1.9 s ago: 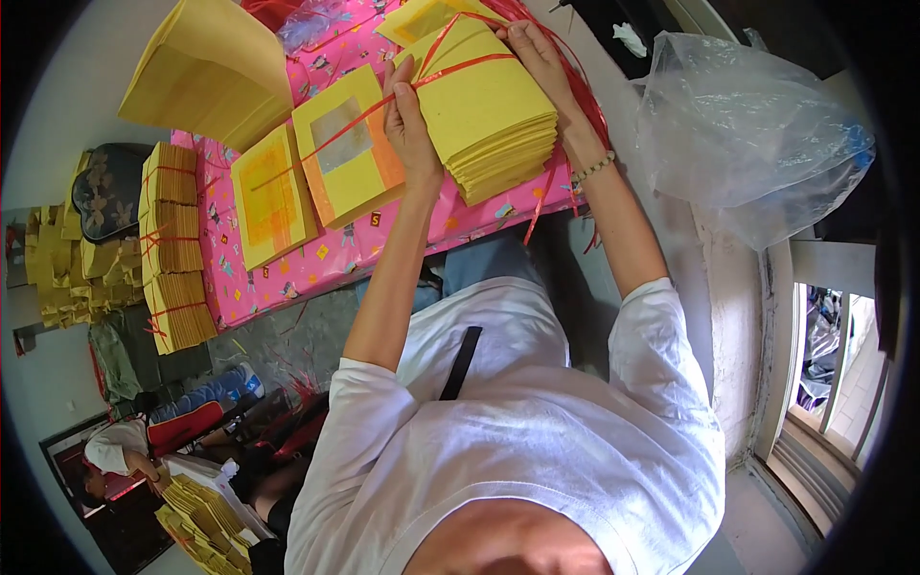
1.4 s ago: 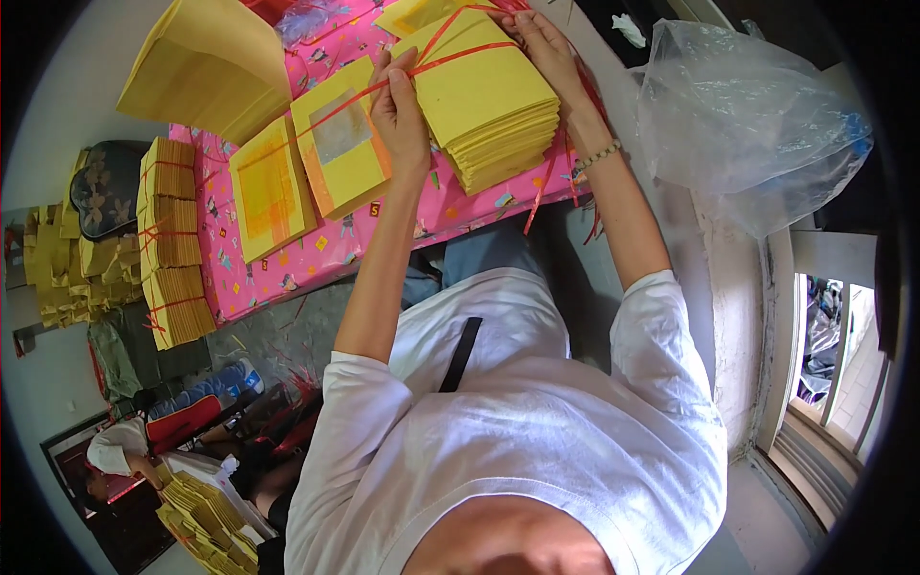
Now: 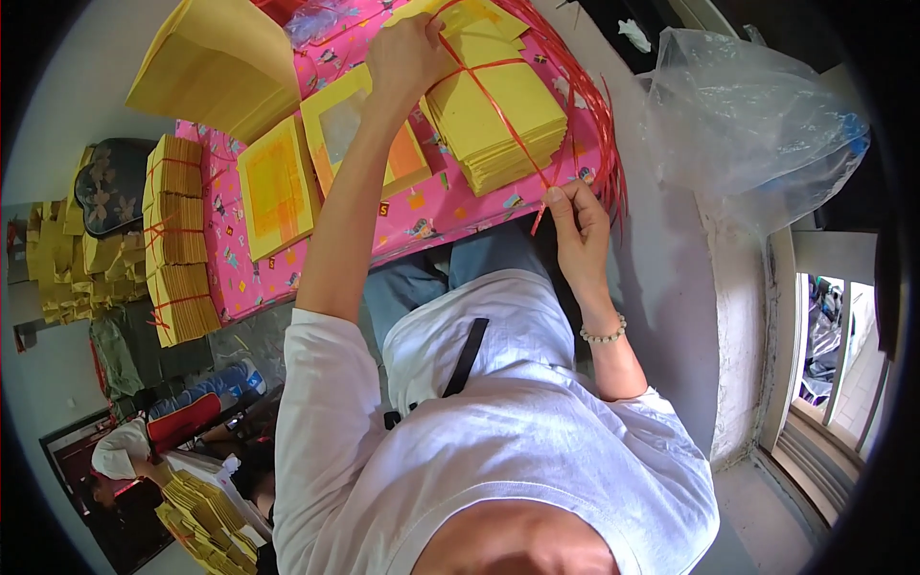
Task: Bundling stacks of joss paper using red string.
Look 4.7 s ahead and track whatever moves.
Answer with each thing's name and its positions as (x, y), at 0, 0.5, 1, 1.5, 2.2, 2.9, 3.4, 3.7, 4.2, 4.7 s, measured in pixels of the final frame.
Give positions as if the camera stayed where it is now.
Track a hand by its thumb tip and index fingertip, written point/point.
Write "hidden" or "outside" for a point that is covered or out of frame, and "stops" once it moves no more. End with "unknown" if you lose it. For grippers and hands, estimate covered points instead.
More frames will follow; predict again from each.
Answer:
stack of yellow joss paper: (493, 109) (493, 109) (487, 110) (486, 112) (495, 114) (489, 107) (514, 113) (511, 114) (512, 115) (502, 115)
red tying string: (474, 75) (476, 81) (471, 79) (473, 79) (491, 111) (486, 99) (524, 106) (519, 107) stops
left hand: (438, 22)/(433, 28) (433, 29)/(435, 34) (442, 38)/(432, 43) (445, 43)/(441, 53) (418, 76)/(435, 77) (423, 61)/(442, 61) (437, 66)/(459, 67) (436, 77)/(455, 75) (433, 78)/(448, 75) (427, 65)/(437, 56)
right hand: (552, 190)/(550, 206) (543, 193)/(539, 209) (533, 190)/(524, 201) (518, 172)/(514, 177) (562, 164)/(569, 148) (581, 133)/(576, 99) (595, 140)/(579, 113) (593, 144)/(579, 116) (597, 134)/(589, 110) (526, 24)/(535, 34)

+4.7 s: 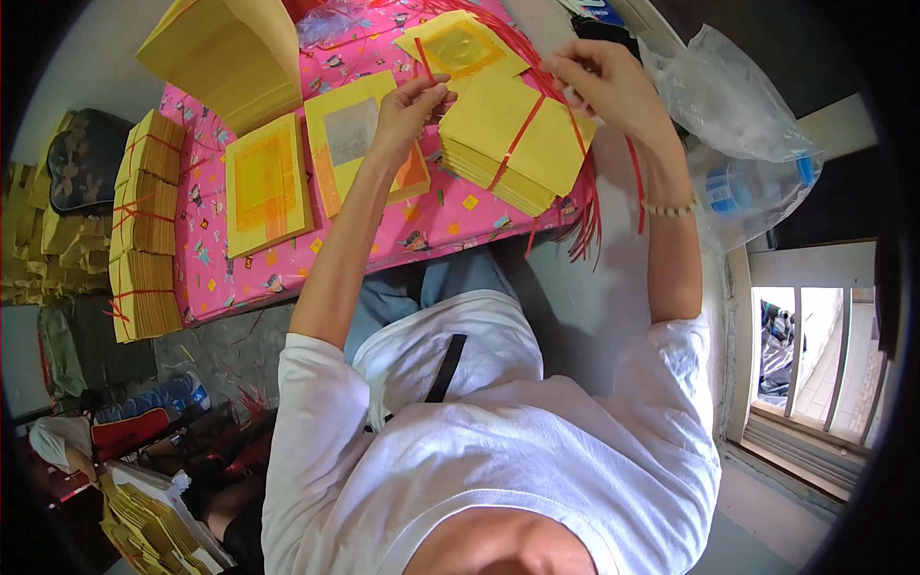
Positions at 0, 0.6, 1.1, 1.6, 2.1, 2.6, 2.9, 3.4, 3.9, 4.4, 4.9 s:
red tying string: (525, 129) (530, 121) (497, 180) (495, 180) (496, 180) (496, 181) (520, 136) (528, 105) (516, 129) stops
left hand: (441, 86)/(449, 79) (449, 91)/(460, 84) (452, 103)/(458, 91) (452, 106)/(456, 94) (448, 110)/(453, 98) (449, 113)/(455, 101) (450, 108)/(458, 98) (435, 81)/(445, 82) (473, 96)/(465, 71) (458, 91)/(467, 92) (458, 83)/(468, 103)
right hand: (552, 65)/(553, 74) (500, 81)/(501, 93) (475, 142)/(488, 115) (474, 135)/(485, 128) (470, 129)/(479, 126) (473, 136)/(484, 130) (522, 75)/(530, 72) (494, 38)/(502, 53) (439, 80)/(438, 80) (459, 70)/(448, 69) (570, 114)/(562, 108)

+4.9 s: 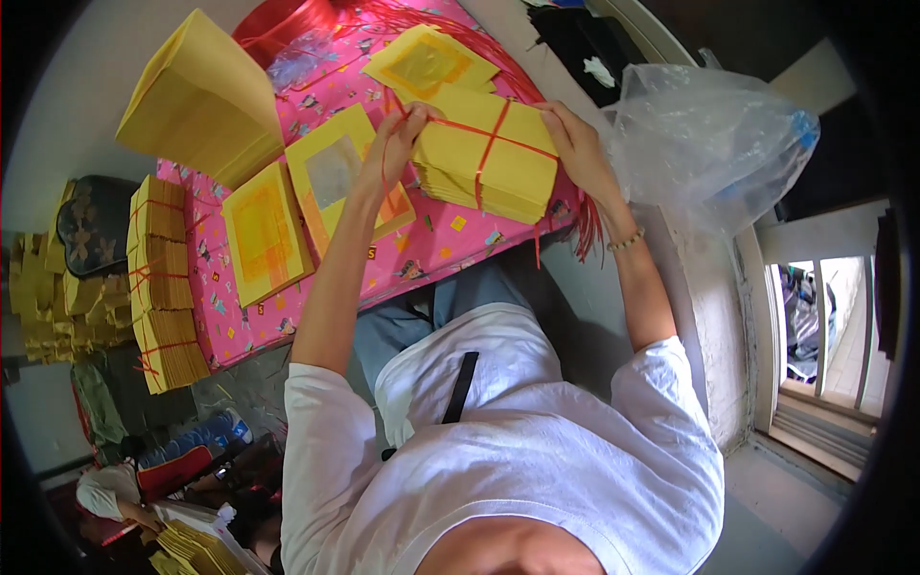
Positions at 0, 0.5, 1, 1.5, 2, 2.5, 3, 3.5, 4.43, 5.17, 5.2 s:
red tying string: (493, 135) (491, 134) (497, 133) (495, 128) (455, 117) (443, 116) (451, 123) (458, 126) (482, 156) (482, 147) (483, 147)
left hand: (425, 105)/(439, 122) (429, 101)/(443, 118) (419, 100)/(435, 102) (424, 112)/(427, 101) (425, 108)/(423, 100) (421, 114)/(425, 117) (418, 122)/(426, 128) (411, 110)/(424, 114) (438, 100)/(442, 109) stops
right hand: (544, 114)/(537, 108) (439, 93)/(433, 73) (427, 83)/(430, 85) (455, 91)/(452, 95) (444, 106)/(441, 94) (457, 115)/(459, 112) (478, 126)/(478, 121) (484, 130)/(480, 122) (455, 109)/(449, 102) (447, 105)/(451, 92) (448, 106)/(452, 93)

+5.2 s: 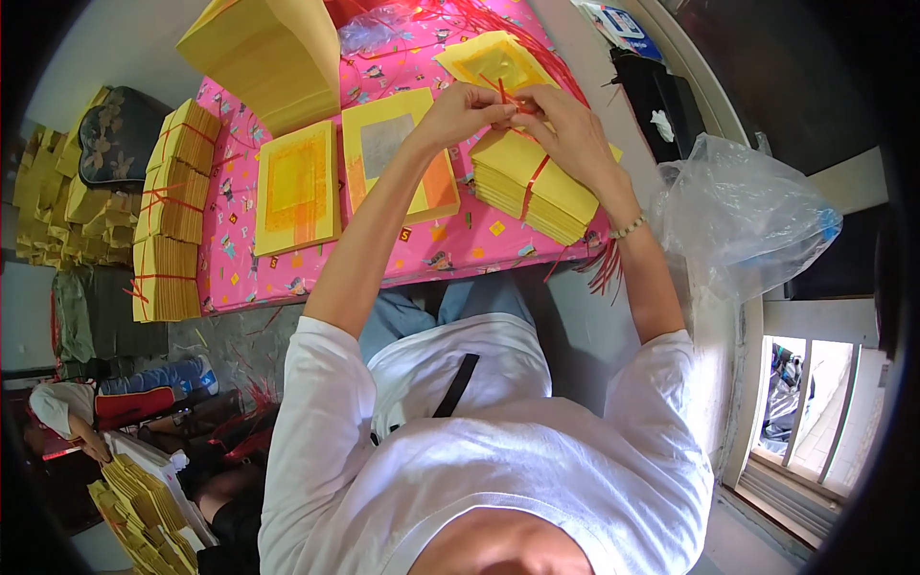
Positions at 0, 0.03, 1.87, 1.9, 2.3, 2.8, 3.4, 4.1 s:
stack of yellow joss paper: (536, 181) (536, 181) (536, 181) (536, 181) (536, 181) (544, 170) (546, 165) (542, 175)
red tying string: (540, 164) (541, 164) (517, 130) (517, 130) (519, 131) (553, 150) (542, 194) (541, 184)
left hand: (514, 113)/(513, 119) (513, 113)/(512, 119) (488, 122)/(486, 121) (487, 123)/(487, 122) (482, 121)/(484, 120) (500, 113)/(502, 115) (497, 186)/(485, 146) (509, 174)/(487, 148)
right hand: (521, 116)/(527, 105) (522, 116)/(528, 106) (534, 124)/(543, 122) (534, 124)/(544, 123) (537, 122)/(547, 121) (611, 185)/(627, 162) (596, 200)/(620, 162) (581, 191)/(600, 168)

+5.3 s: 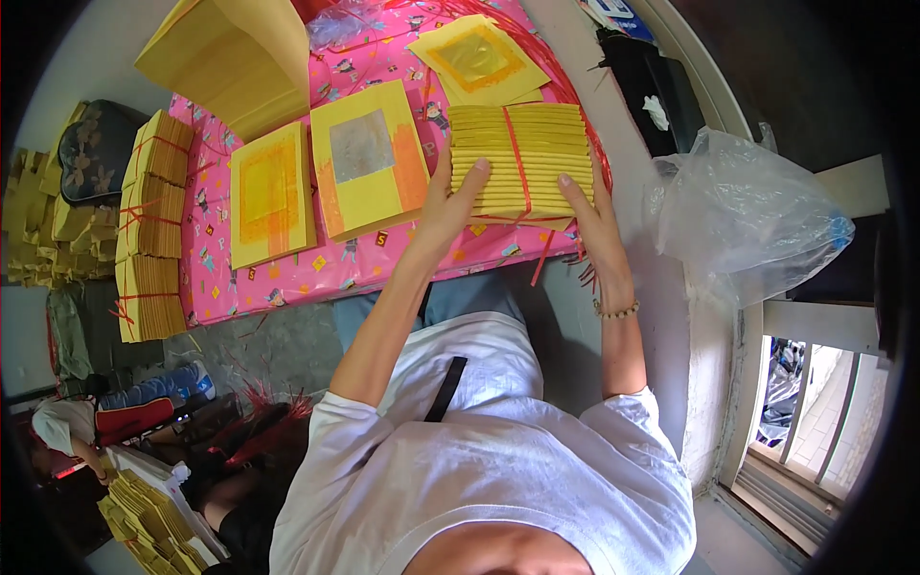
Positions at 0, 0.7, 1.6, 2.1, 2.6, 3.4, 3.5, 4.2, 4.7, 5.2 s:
stack of yellow joss paper: (520, 164) (522, 163) (523, 160) (524, 161) (524, 157) (523, 168) (518, 180) stops
left hand: (487, 161)/(458, 137) (483, 130)/(459, 122) (480, 120)/(458, 103) (480, 148)/(472, 142) (492, 160)/(462, 136) (494, 204)/(443, 148) (494, 222)/(444, 154) (488, 201)/(432, 159) (477, 182)/(435, 149) (479, 171)/(434, 150)
right hand: (567, 175)/(582, 144) (569, 168)/(583, 151) (573, 139)/(572, 121) (585, 150)/(560, 145) (576, 164)/(567, 143) (600, 197)/(588, 152) (589, 218)/(592, 155) (582, 195)/(589, 160) (576, 180)/(581, 155) (570, 170)/(567, 151)

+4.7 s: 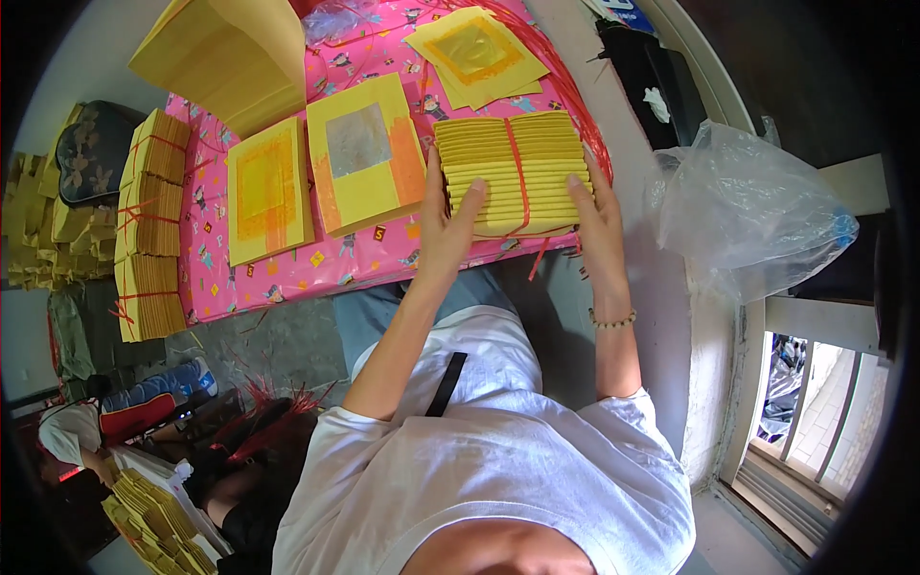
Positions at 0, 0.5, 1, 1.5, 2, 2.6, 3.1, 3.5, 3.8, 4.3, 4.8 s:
stack of yellow joss paper: (513, 172) (514, 175) (511, 174) (516, 176) (518, 172) (517, 173) (520, 172) (519, 172) (542, 162) (513, 166) (508, 172)
red tying string: (520, 172) (522, 174) (520, 174) (524, 175) (524, 174) (523, 173) (526, 173) (527, 172) (549, 129) (514, 151) (505, 165)
left hand: (476, 176)/(433, 142) (477, 164)/(432, 144) (464, 162)/(436, 144) (477, 182)/(438, 158) (478, 183)/(443, 160) (474, 178)/(438, 153) (505, 215)/(439, 150) (508, 215)/(439, 155) (507, 232)/(445, 154) (460, 159)/(403, 99) (465, 138)/(460, 125)
right hand: (576, 173)/(582, 147) (571, 163)/(568, 143) (585, 179)/(577, 159) (574, 182)/(579, 158) (574, 183)/(578, 154) (600, 160)/(570, 142) (579, 219)/(574, 185) (602, 192)/(578, 166) (612, 202)/(599, 163) (589, 185)/(584, 149) (574, 150)/(563, 124)

